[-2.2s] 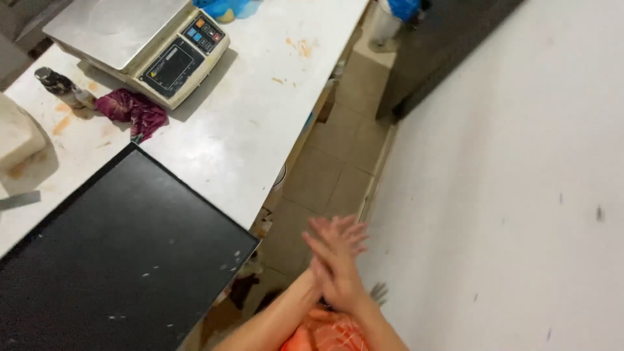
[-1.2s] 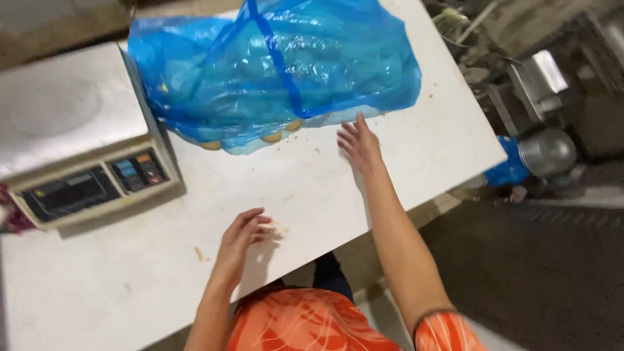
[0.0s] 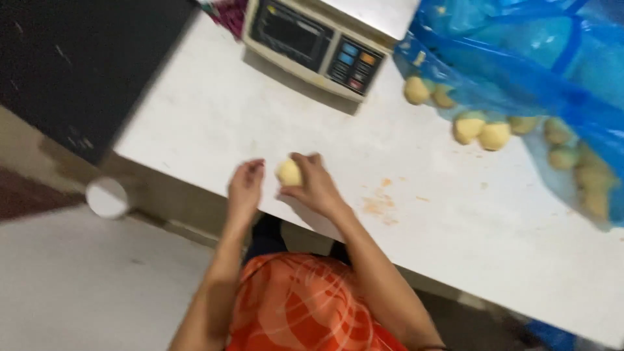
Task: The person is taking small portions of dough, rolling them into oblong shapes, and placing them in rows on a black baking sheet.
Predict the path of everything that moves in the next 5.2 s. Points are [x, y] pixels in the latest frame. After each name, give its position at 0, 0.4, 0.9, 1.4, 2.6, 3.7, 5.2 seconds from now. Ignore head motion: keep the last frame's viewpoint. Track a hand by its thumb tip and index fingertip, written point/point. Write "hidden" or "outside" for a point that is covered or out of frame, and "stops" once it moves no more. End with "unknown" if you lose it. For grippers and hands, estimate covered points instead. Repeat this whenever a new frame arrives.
yellow dough portion: [290, 173] [290, 175] [289, 175] [289, 174] [285, 148] [284, 144] [282, 159]
left hand: [262, 171]/[262, 163] [284, 167]/[282, 156] [212, 165]/[210, 148] [282, 174]/[278, 160] [263, 196]/[272, 177] [275, 163]/[280, 149] [269, 187]/[274, 168]
right hand: [287, 183]/[299, 156] [304, 169]/[308, 165] [252, 132]/[271, 100] [291, 173]/[300, 159] [270, 195]/[274, 170] [282, 164]/[283, 149] [270, 191]/[273, 169]

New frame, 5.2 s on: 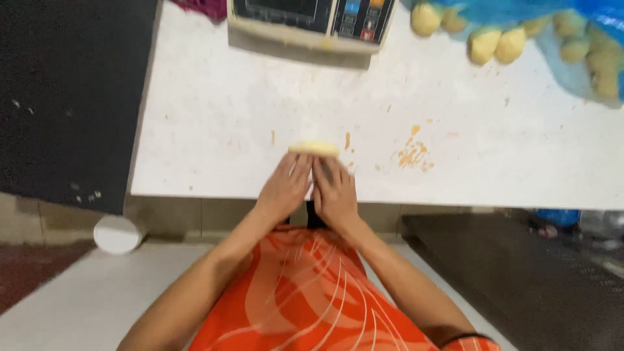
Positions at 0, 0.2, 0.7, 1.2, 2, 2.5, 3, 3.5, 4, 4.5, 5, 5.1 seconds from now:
yellow dough portion: [314, 149] [314, 148] [313, 165] [317, 163] [310, 156] [318, 157] [315, 153] [261, 174] [71, 165] [84, 150] hidden hidden
left hand: [312, 181]/[312, 161] [310, 190]/[310, 172] [306, 169]/[304, 139] [307, 175]/[300, 158] [302, 114]/[296, 93] [307, 180]/[305, 157] [315, 166]/[308, 142] [254, 191]/[249, 177] [97, 180]/[51, 168] [94, 163]/[69, 159] [187, 107]/[174, 86] [305, 103]/[304, 86]
right hand: [316, 185]/[312, 163] [316, 194]/[314, 178] [316, 173]/[323, 135] [313, 176]/[321, 156] [328, 119]/[350, 87] [319, 178]/[326, 159] [310, 173]/[322, 145] [268, 184]/[254, 167] [79, 160]/[25, 138] [87, 146]/[78, 139] [432, 115]/[448, 102] [491, 94]/[504, 93]

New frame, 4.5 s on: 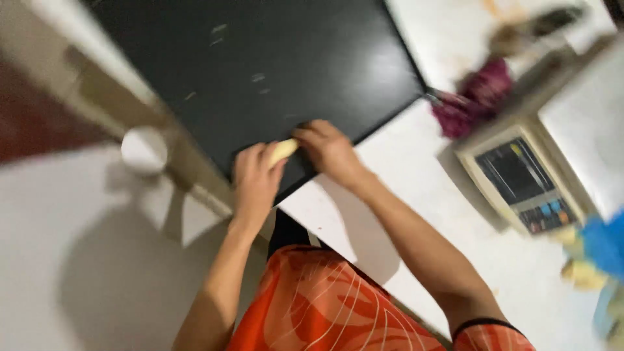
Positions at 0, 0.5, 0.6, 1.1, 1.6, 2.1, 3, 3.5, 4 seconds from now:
yellow dough portion: [283, 150] hidden hidden hidden [280, 167] stops
yellow dough portion: [585, 282] [585, 282] [585, 282] [578, 329] [423, 284] [421, 275] [409, 272] [431, 250] [419, 253]
left hand: [283, 167]/[271, 152] [419, 209]/[420, 185] [484, 255]/[489, 241] [597, 332]/[590, 317] [420, 268]/[415, 259] [424, 260]/[424, 240] [416, 276]/[411, 265] [410, 276]/[425, 263] [392, 284]/[403, 270]
right hand: [292, 152]/[289, 142] [513, 288]/[529, 287] [555, 299]/[559, 301] [583, 326]/[579, 317] [426, 280]/[431, 267] [455, 267]/[466, 266] [419, 273]/[425, 266] [427, 287]/[436, 271] [403, 287]/[415, 270]

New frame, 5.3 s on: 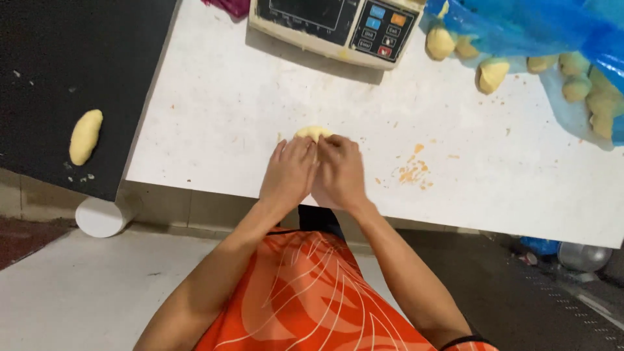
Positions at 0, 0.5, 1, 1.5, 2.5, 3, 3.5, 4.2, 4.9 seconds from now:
yellow dough portion: [314, 135] [315, 145] [315, 144] [313, 154] [314, 164] [311, 151] [315, 150] [310, 161] [321, 169]
left hand: [315, 159]/[315, 139] [316, 172]/[318, 153] [311, 169]/[310, 147] [314, 181]/[317, 164] [302, 117]/[295, 89] [304, 145]/[295, 122] [303, 170]/[294, 161] [301, 175]/[293, 156] [317, 186]/[302, 136]
right hand: [326, 154]/[324, 138] [326, 170]/[319, 151] [326, 171]/[321, 149] [329, 181]/[318, 162] [318, 113]/[329, 81] [328, 144]/[331, 111] [322, 166]/[326, 154] [310, 177]/[316, 152] [323, 188]/[338, 151]

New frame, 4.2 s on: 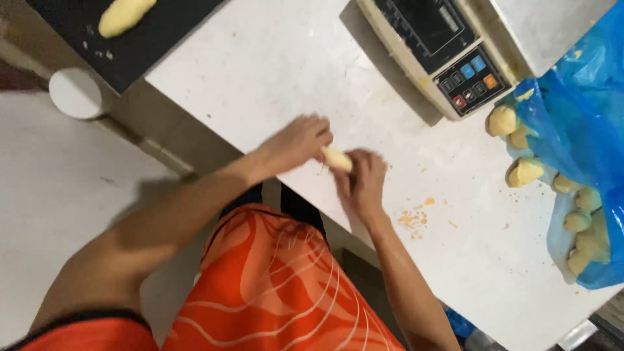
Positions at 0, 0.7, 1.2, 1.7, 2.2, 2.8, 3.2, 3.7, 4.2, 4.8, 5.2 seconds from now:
yellow dough portion: [126, 14] [126, 14] [126, 14] [126, 14] [126, 14] [126, 14] [126, 14] [126, 14] [126, 14] [126, 13] [133, 29]
yellow dough portion: [336, 159] [341, 171] [337, 160] [338, 172] [337, 157] [339, 163] [334, 162] [144, 14] outside outside outside
left hand: [320, 167]/[323, 145] [332, 185]/[345, 132] [333, 174]/[336, 147] [334, 165]/[331, 153] [321, 166]/[322, 150] [316, 153]/[320, 150] [326, 158]/[327, 151] [136, 27]/outside outside [118, 29]/outside [128, 25]/[106, 1]
right hand: [331, 174]/[348, 153] [337, 191]/[367, 163] [344, 176]/[356, 151] [329, 177]/[349, 153] [339, 170]/[351, 153] [368, 179]/[380, 165] [345, 178]/[348, 157] [133, 10]/outside outside [105, 4]/outside [133, 23]/outside

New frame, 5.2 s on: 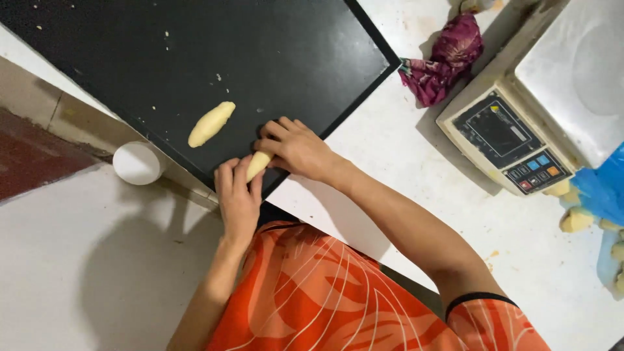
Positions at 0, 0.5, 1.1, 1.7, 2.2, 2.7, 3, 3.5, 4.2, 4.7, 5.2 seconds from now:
yellow dough portion: [212, 124] [200, 135] hidden hidden [207, 129] stops
yellow dough portion: [570, 191] [570, 191] [570, 191] [571, 195] [414, 243] [419, 249] [416, 247] [411, 243] [435, 222] [421, 217] [423, 211]
left hand: [265, 171]/[251, 158] [225, 139]/[203, 122] [448, 195]/[453, 184] [503, 290]/[504, 280] [406, 241]/[406, 228] [414, 247]/[419, 228] [370, 256]/[373, 239] [405, 240]/[404, 231] [413, 247]/[422, 236] [394, 255]/[401, 241] [397, 254]/[406, 241]
right hand: [268, 168]/[259, 148] [215, 122]/[213, 112] [572, 240]/[572, 236] [582, 207]/[593, 202] [425, 258]/[434, 237] [450, 241]/[462, 228] [417, 226]/[444, 201] [433, 236]/[437, 219] [436, 258]/[444, 246] [403, 265]/[415, 245] [405, 260]/[408, 245]

